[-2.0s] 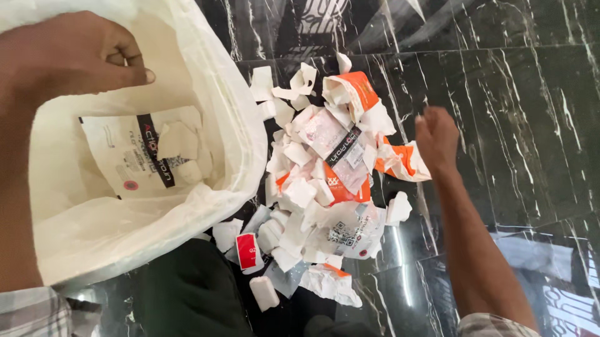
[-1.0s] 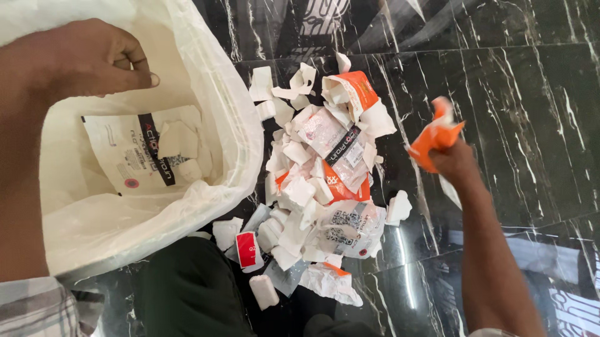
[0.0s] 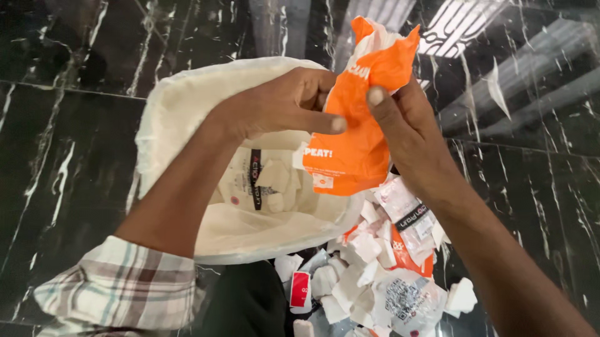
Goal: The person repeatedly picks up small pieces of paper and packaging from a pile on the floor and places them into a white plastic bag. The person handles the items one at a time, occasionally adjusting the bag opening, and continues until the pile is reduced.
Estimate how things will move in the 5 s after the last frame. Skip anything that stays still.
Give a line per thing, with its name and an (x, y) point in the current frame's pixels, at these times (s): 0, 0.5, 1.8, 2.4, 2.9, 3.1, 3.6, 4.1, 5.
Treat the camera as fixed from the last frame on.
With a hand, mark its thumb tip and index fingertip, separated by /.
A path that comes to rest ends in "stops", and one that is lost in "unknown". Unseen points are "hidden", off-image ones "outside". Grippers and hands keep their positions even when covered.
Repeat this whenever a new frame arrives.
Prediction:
torn orange paper wrapper: (358, 114) (318, 117) (282, 179) (270, 173) stops
white foam chunk: (461, 296) (461, 296) (461, 296) (461, 296) (461, 296) (447, 271) (471, 256) (475, 243) (325, 113)
left hand: (346, 126)/(357, 110) (309, 121)/(316, 111) (277, 192)/(277, 172) (279, 140)/(280, 127) (272, 134)/(273, 126) (271, 133)/(269, 126) (271, 127)/(271, 118) (271, 122)/(265, 113) (335, 123)/(332, 109)
right hand: (376, 92)/(364, 68) (364, 108)/(387, 83) (313, 180)/(301, 165) (466, 143)/(463, 139) (435, 276)/(456, 278) (428, 280)/(451, 276) (456, 255)/(459, 265) (472, 237)/(471, 244) (335, 143)/(360, 89)

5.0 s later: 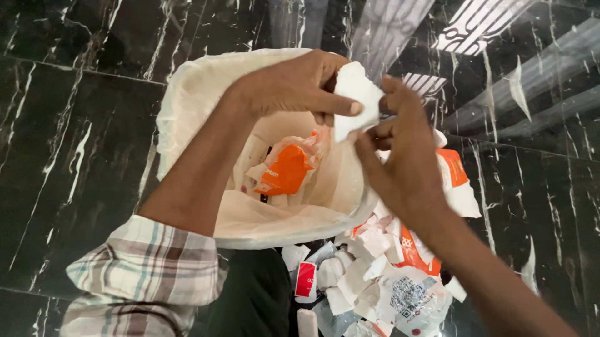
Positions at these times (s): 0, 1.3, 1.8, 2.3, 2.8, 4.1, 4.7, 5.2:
white foam chunk: (356, 99) hidden (282, 145) stops
small white paper square: (457, 288) (457, 288) (457, 288) (446, 266) (516, 186) (306, 182) stops
left hand: (360, 114)/(355, 101) (295, 145)/(294, 135) (279, 133)/(270, 121) (280, 131)/(267, 120) (335, 110)/(318, 106) (299, 145)/(297, 131) (298, 170)/(296, 162) (298, 152)/(287, 143)
right hand: (356, 134)/(387, 82) (381, 161)/(385, 140) (457, 266)/(473, 260) (438, 278)/(446, 269) (522, 190)/(509, 178) (338, 155)/(335, 134) (328, 149)/(328, 126) (437, 164)/(446, 151)

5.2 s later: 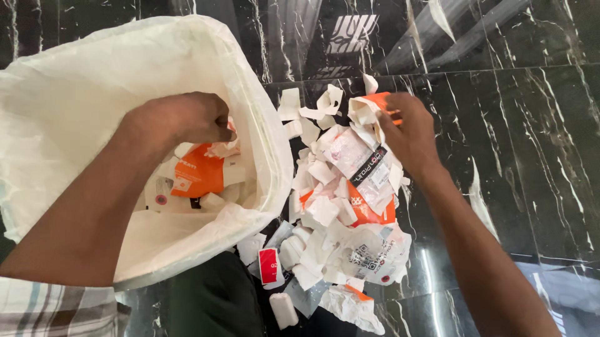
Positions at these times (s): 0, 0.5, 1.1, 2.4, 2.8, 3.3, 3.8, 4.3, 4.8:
orange and cream torn carton: (373, 112) (376, 110) (421, 86) (278, 33) (279, 43) (240, 91) (186, 186) (215, 160) (222, 172)
bin lined with white plastic bag: (150, 152) (150, 152) (150, 152) (150, 152) (150, 152) (150, 152) (150, 152) (164, 160) (168, 163)
left hand: (228, 138)/(215, 131) (232, 135)/(221, 129) (230, 119)/(223, 113) outside/(212, 59) (217, 3)/(242, 9) outside (228, 89)/(212, 83) (214, 205)/(221, 180) (218, 193)/(227, 168)
right hand: (380, 114)/(386, 97) (382, 125)/(394, 113) (436, 98)/(428, 88) (355, 101)/(327, 94) (348, 101)/(321, 98) (294, 124)/(285, 73) (296, 154)/(289, 122) (379, 110)/(380, 94) (465, 102)/(462, 113)

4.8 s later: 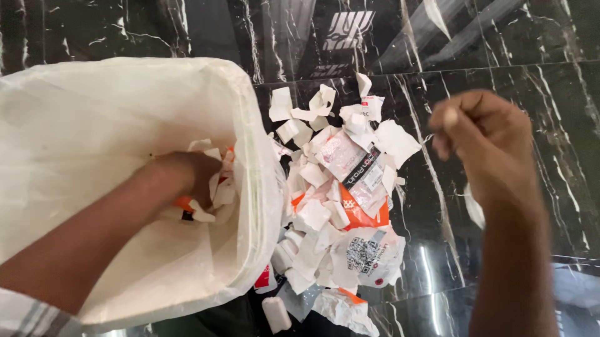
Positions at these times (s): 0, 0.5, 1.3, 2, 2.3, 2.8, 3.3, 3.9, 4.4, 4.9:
orange and cream torn carton: (202, 187) (172, 196) (172, 196) (172, 196) (172, 196) (172, 196) (172, 196) hidden hidden hidden
white pouch with black stripe and QR code: (355, 166) (355, 166) (355, 166) (325, 164) (327, 169) (412, 135) (199, 173) (181, 184) (191, 180) (185, 189)
bin lined with white plastic bag: (139, 187) (111, 192) (111, 192) (111, 192) (111, 192) (111, 192) (111, 192) (111, 192) (162, 196) (164, 197)
left hand: (200, 207)/(209, 179) (207, 178)/(199, 161) (212, 175)/(195, 160) (217, 168)/(201, 156) (217, 165)/(200, 154) (242, 134)/(217, 140) (251, 145)/(251, 87) (180, 166)/(181, 149) (184, 193)/(178, 161) (197, 149)/(180, 141)
right hand: (442, 112)/(440, 122) (346, 214)/(351, 199) (339, 190)/(356, 157) (335, 188)/(350, 179) (363, 184)/(369, 185) (469, 136)/(452, 131) (365, 135)/(347, 120) (386, 144)/(375, 122) (390, 166)/(385, 157) (361, 239)/(359, 215)

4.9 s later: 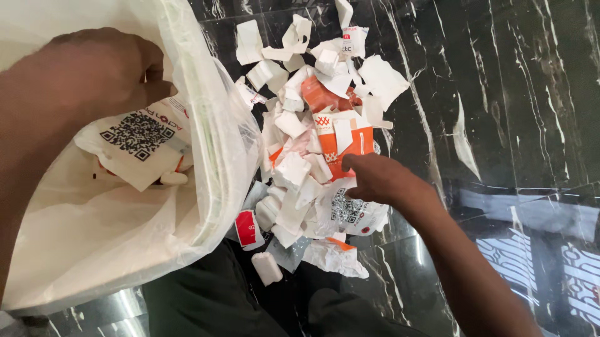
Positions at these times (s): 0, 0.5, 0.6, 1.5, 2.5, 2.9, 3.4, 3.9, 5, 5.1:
crumpled white pouch with QR code: (354, 208) (355, 207) (354, 205) (390, 121) (172, 136) (169, 135) (168, 135) (157, 146) stops
white foam wedge: (344, 12) (344, 12) (344, 12) (344, 12) (344, 12) (344, 12) (344, 12) (344, 12) outside outside
bin lined with white plastic bag: (112, 150) (112, 150) (112, 150) (112, 150) (112, 150) (112, 150) (83, 130) (111, 144) stops
left hand: (159, 92)/(137, 81) (173, 101)/(158, 92) (172, 98)/(156, 92) (176, 68)/(168, 50) (166, 90)/(183, 68) (136, 110)/(136, 88) (162, 145)/(158, 116) (175, 104)/(166, 96) (185, 92)/(174, 90) (191, 86)/(183, 84)
right hand: (351, 196)/(350, 170) (346, 186)/(349, 168) (348, 183)/(353, 170) (452, 89)/(428, 71) (412, 36)/(389, 10) (399, 67)/(382, 59) (444, 42)/(434, 30) (424, 76)/(421, 67) (379, 14)/(377, 7) (389, 7)/(388, 2)

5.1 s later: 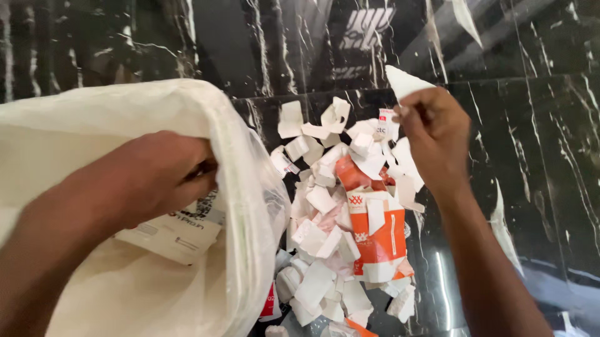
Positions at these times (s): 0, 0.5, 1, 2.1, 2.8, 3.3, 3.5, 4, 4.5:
crumpled white pouch with QR code: (178, 225) (178, 225) (178, 225) (174, 194) (166, 242) stops
large torn white paper piece: (406, 161) (406, 161) (406, 161) (406, 161) (417, 159) (440, 155) (454, 136) (345, 162) (259, 185)
bin lined with white plastic bag: (136, 220) (136, 220) (136, 220) (140, 217) (106, 268) stops
left hand: (214, 182)/(208, 177) (194, 139)/(224, 198) (200, 211)/(212, 200) (226, 244)/(225, 227) (204, 213)/(199, 205) (188, 199)/(177, 188) (202, 195)/(188, 195) (239, 254)/(228, 209) (213, 211)/(214, 185)
right hand: (405, 108)/(405, 105) (297, 196)/(304, 170) (288, 213)/(289, 183) (367, 185)/(364, 159) (417, 182)/(439, 158) (463, 161)/(463, 163) (482, 145)/(475, 141) (395, 178)/(386, 162) (385, 182)/(361, 158)

